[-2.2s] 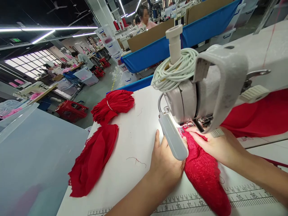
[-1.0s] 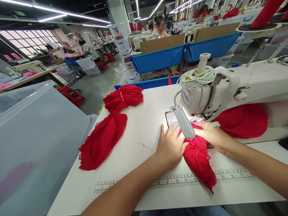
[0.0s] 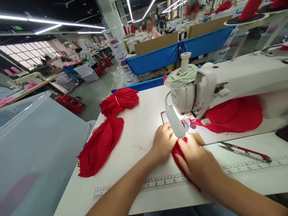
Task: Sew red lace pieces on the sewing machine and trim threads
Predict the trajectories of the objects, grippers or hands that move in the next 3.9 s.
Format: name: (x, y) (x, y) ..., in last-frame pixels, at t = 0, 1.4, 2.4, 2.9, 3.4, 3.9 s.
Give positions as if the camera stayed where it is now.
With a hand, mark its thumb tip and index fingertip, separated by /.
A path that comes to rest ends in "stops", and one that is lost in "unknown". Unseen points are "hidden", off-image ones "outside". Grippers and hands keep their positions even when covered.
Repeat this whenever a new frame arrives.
red lace fabric piece: (179, 154) (173, 152) (175, 151) (178, 153) (174, 157) (177, 145)
left hand: (177, 132)/(181, 135) (183, 129)/(176, 127) (165, 156)/(167, 144) (175, 147)/(172, 153) (174, 149)/(169, 149) (188, 159)/(169, 134)
right hand: (180, 149)/(177, 144) (192, 166)/(177, 161) (190, 126)/(188, 132) (191, 126)/(189, 130) (190, 129)/(181, 133) (188, 131)/(188, 136)

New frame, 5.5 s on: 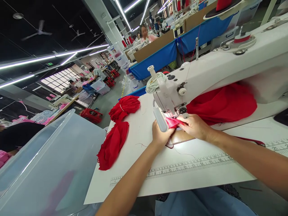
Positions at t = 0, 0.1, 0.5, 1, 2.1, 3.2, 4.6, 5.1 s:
red lace fabric piece: (172, 124) (173, 124) (177, 134) (169, 141) (179, 137) (177, 138) (177, 145) (175, 144)
right hand: (177, 121)/(181, 128) (177, 123)/(182, 129) (183, 129)/(182, 133) (184, 129)/(184, 134) (182, 128)/(178, 129) (178, 128)/(182, 131) unknown

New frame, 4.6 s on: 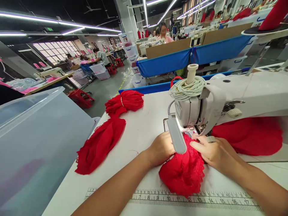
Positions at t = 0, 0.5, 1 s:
left hand: (182, 144)/(177, 150) (181, 143)/(181, 148) (182, 143)/(184, 146)

